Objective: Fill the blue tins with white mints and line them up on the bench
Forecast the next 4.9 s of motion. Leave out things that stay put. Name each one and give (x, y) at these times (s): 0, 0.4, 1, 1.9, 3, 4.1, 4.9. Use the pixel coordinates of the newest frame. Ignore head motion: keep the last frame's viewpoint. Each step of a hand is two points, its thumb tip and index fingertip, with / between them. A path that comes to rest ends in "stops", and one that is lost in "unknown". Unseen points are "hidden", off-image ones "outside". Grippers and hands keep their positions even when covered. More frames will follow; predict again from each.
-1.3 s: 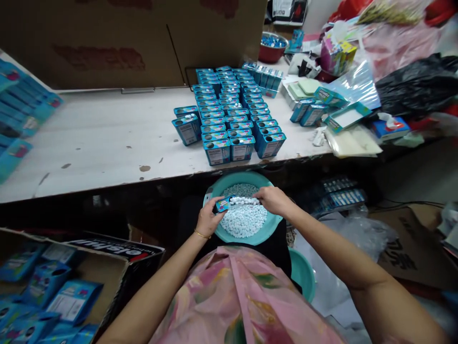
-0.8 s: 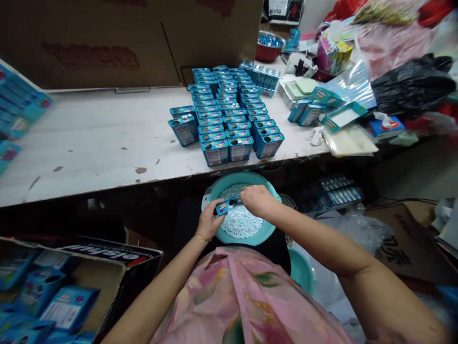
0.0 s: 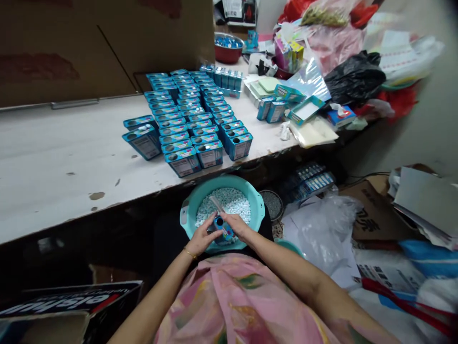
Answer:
blue mint tin: (224, 228) (205, 223) (185, 217) (208, 216) (197, 214) (203, 217) (196, 216)
narrow metal scoop: (218, 205) (228, 203) (220, 227) (224, 212) (218, 229) (224, 207) (224, 227)
left hand: (220, 231)/(217, 214) (206, 228)/(201, 218) (190, 223)/(182, 218) (210, 220)/(206, 211) (201, 219)/(192, 211) (205, 222)/(199, 213) (199, 222)/(191, 214)
right hand: (222, 214)/(223, 225) (236, 212)/(231, 210) (235, 230)/(229, 231) (238, 211)/(233, 214) (233, 231)/(225, 233) (238, 205)/(233, 205) (237, 228)/(231, 228)

